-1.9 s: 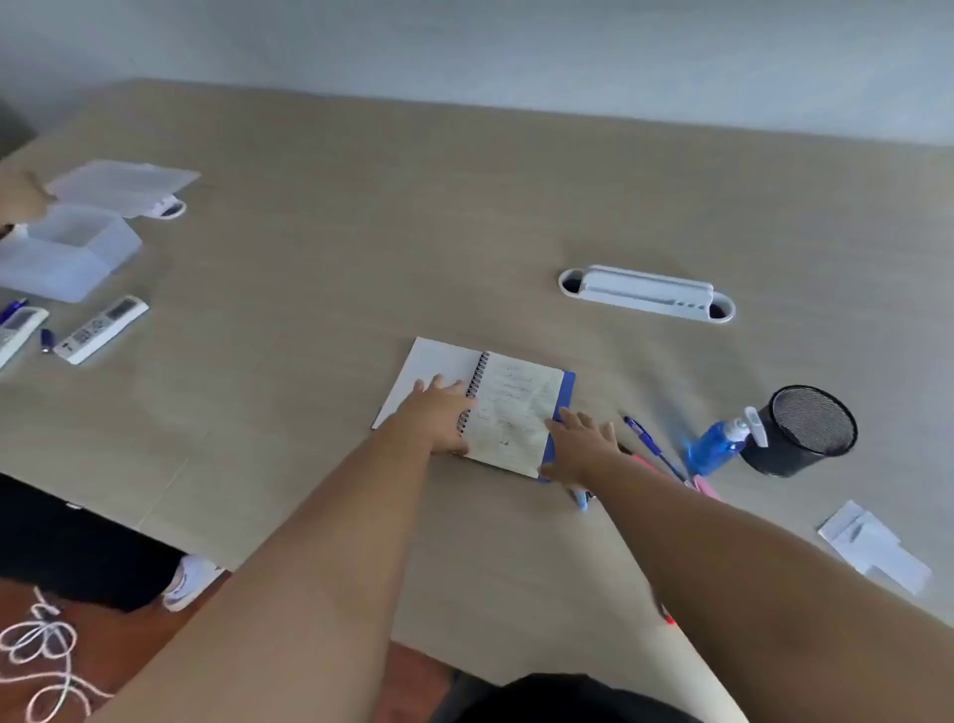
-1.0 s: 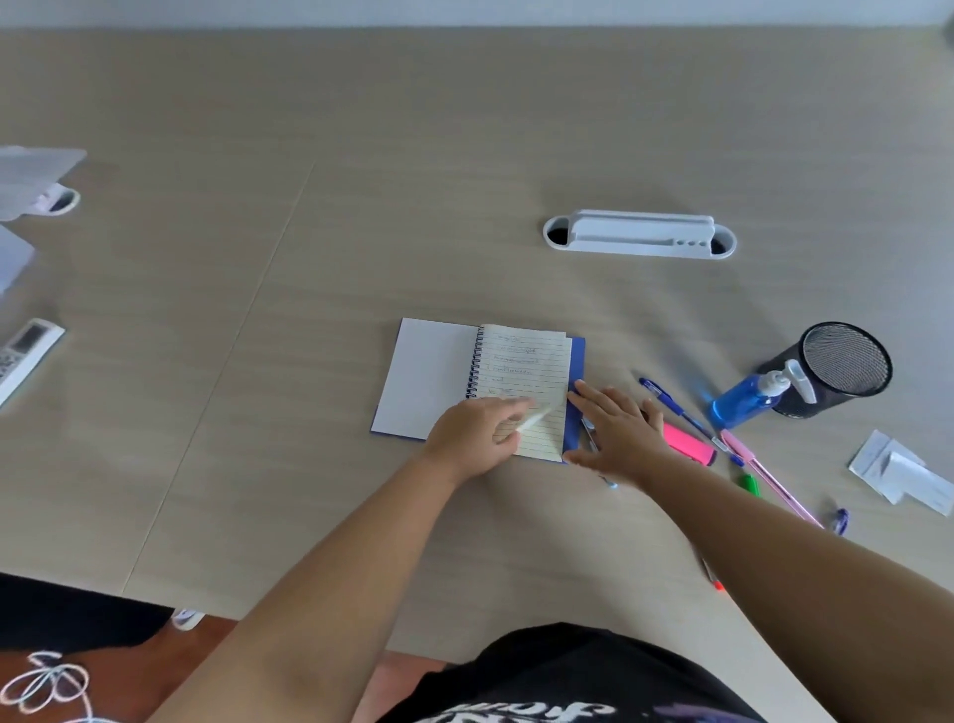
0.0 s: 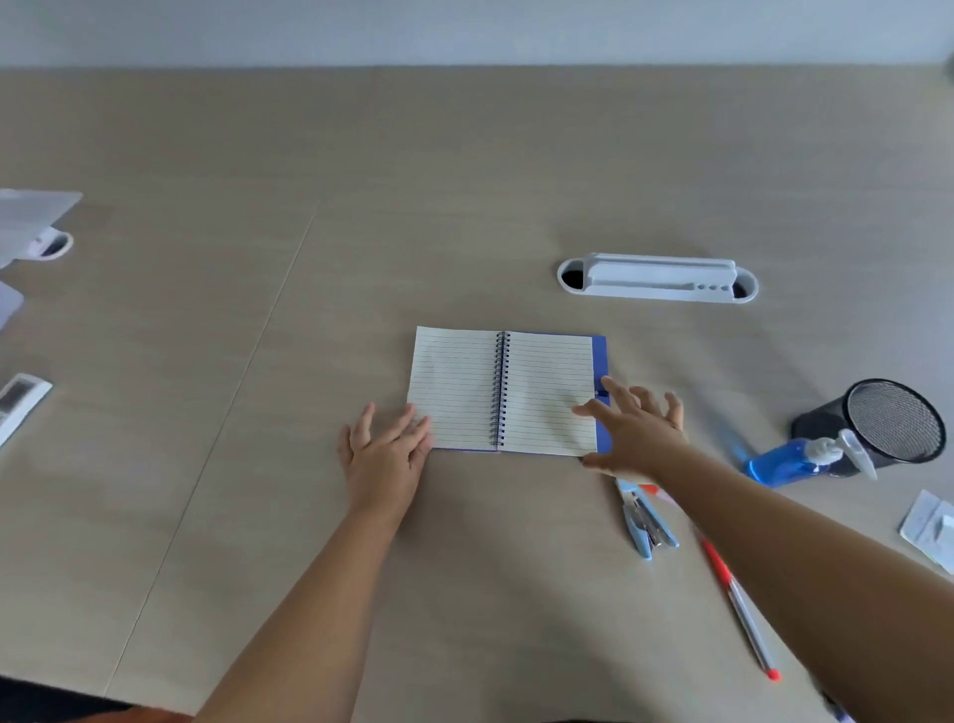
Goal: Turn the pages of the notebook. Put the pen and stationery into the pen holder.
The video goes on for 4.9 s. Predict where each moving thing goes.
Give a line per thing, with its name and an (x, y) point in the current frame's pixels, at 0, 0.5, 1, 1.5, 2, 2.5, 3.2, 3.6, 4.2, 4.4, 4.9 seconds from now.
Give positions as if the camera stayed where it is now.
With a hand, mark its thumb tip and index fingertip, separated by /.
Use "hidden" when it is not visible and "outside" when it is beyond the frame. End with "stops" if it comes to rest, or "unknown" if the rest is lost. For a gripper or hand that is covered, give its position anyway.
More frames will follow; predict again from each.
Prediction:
spiral notebook with blue cover: (504, 391) (518, 340) stops
light blue stapler: (645, 519) (645, 519) (645, 519) (627, 509) (684, 452) (907, 394) (882, 415) (914, 422) stops
orange-capped marker: (651, 490) (651, 490) (651, 490) (709, 485) outside outside stops
orange-capped marker with silver barrel: (741, 608) (741, 608) (741, 608) (741, 608) (741, 608) (741, 608) (741, 608) (747, 619) outside outside outside
blue ballpoint pen: (907, 631) (907, 631) (907, 631) (907, 631) (907, 631) (907, 631) (907, 631) (941, 682) outside outside outside
left hand: (426, 437)/(425, 422) (444, 379)/(443, 367) (609, 493)/(620, 464) (660, 509)/(629, 491) (741, 475)/(697, 432) outside/(941, 388) (938, 416)/(940, 369) (761, 568)/(733, 546) outside outside (746, 430)/(732, 426)
right hand: (582, 460)/(575, 406) (588, 403)/(584, 357) (703, 508)/(680, 467) (722, 514)/(720, 505) outside outside (944, 552)/(944, 539) (861, 595)/(883, 567) outside outside (839, 563)/(822, 538)

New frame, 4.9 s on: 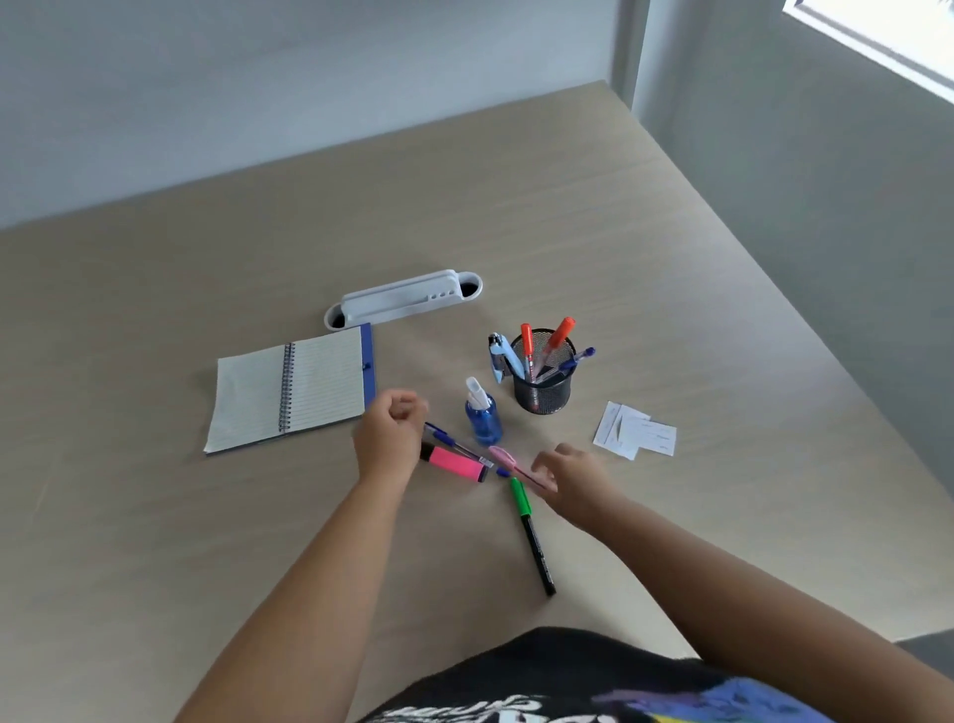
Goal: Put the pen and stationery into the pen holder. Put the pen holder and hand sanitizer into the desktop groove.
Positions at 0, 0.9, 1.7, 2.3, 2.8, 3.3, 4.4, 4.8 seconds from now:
blue ballpoint pen: (465, 449) (465, 449) (465, 449) (474, 453) (472, 473) (504, 319) (378, 294) (378, 294)
pink pen: (520, 470) (400, 321) stops
pink highlighter: (453, 462) (449, 482) (492, 302) (403, 330) stops
green-capped black marker: (532, 535) (532, 535) (568, 322) (398, 309) stops
black mesh pen holder: (543, 373) (543, 373) (543, 373) (543, 373) (543, 373) (543, 373) (529, 360) (427, 314)
left hand: (423, 403)/(417, 403) (451, 472)/(412, 449) (488, 299)/(477, 282) (423, 440)/(447, 407) (435, 478)/(445, 471) (486, 312)/(489, 308) (406, 442)/(380, 410) (406, 442)/(377, 411)
right hand: (542, 483)/(533, 467) (533, 435)/(536, 398) (572, 323)/(584, 279) (503, 474)/(491, 466) (561, 389)/(551, 378) (561, 388)/(552, 377) (508, 385)/(531, 351) (410, 332)/(432, 300)

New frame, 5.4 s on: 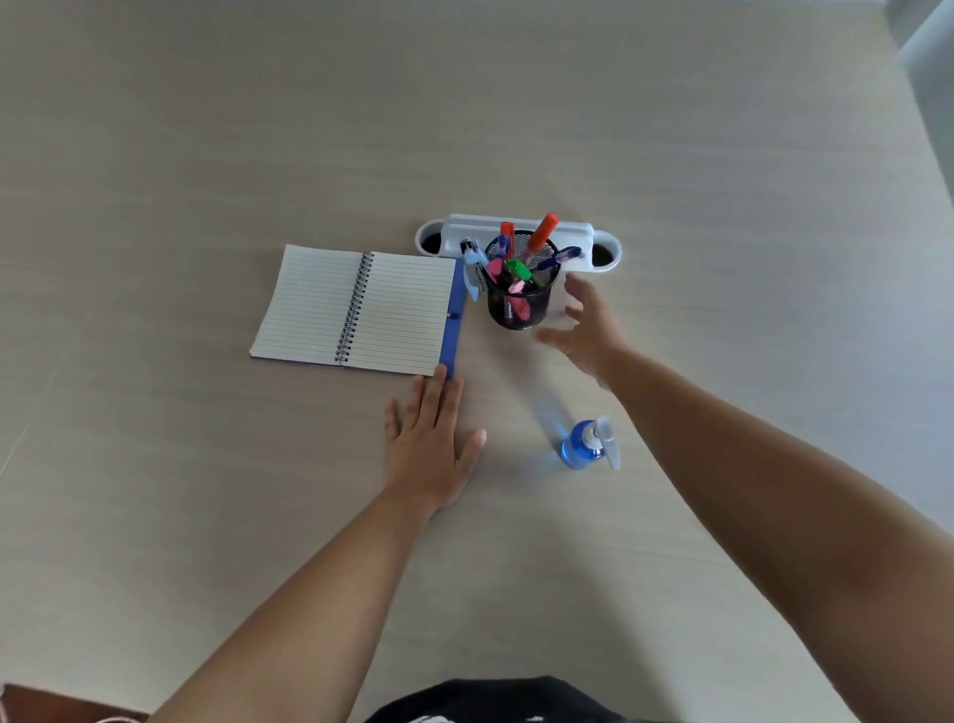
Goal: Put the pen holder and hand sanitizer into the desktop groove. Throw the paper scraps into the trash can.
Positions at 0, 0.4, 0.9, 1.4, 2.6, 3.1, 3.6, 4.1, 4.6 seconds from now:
blue hand sanitizer pump bottle: (586, 444) (586, 444) (614, 284) (595, 273) (569, 263) (569, 263) (569, 263) (569, 263) hidden
bunch of white paper scraps: hidden hidden hidden hidden (806, 555) (825, 566) (873, 639) outside outside
white paper scrap: (783, 534) (783, 534) hidden hidden (787, 546) (804, 552) (895, 660) outside outside
left hand: (476, 431)/(451, 378) (477, 430)/(453, 378) (477, 430)/(453, 379) (477, 428)/(451, 378) (724, 527)/(746, 471) (722, 526)/(739, 483) (765, 587)/(778, 521) outside outside
right hand: (536, 338)/(562, 284) (581, 503)/(582, 424) (584, 299)/(606, 275) (570, 289)/(599, 261) (775, 573)/(796, 562) (793, 584)/(814, 600) (857, 668)/(890, 668) outside outside

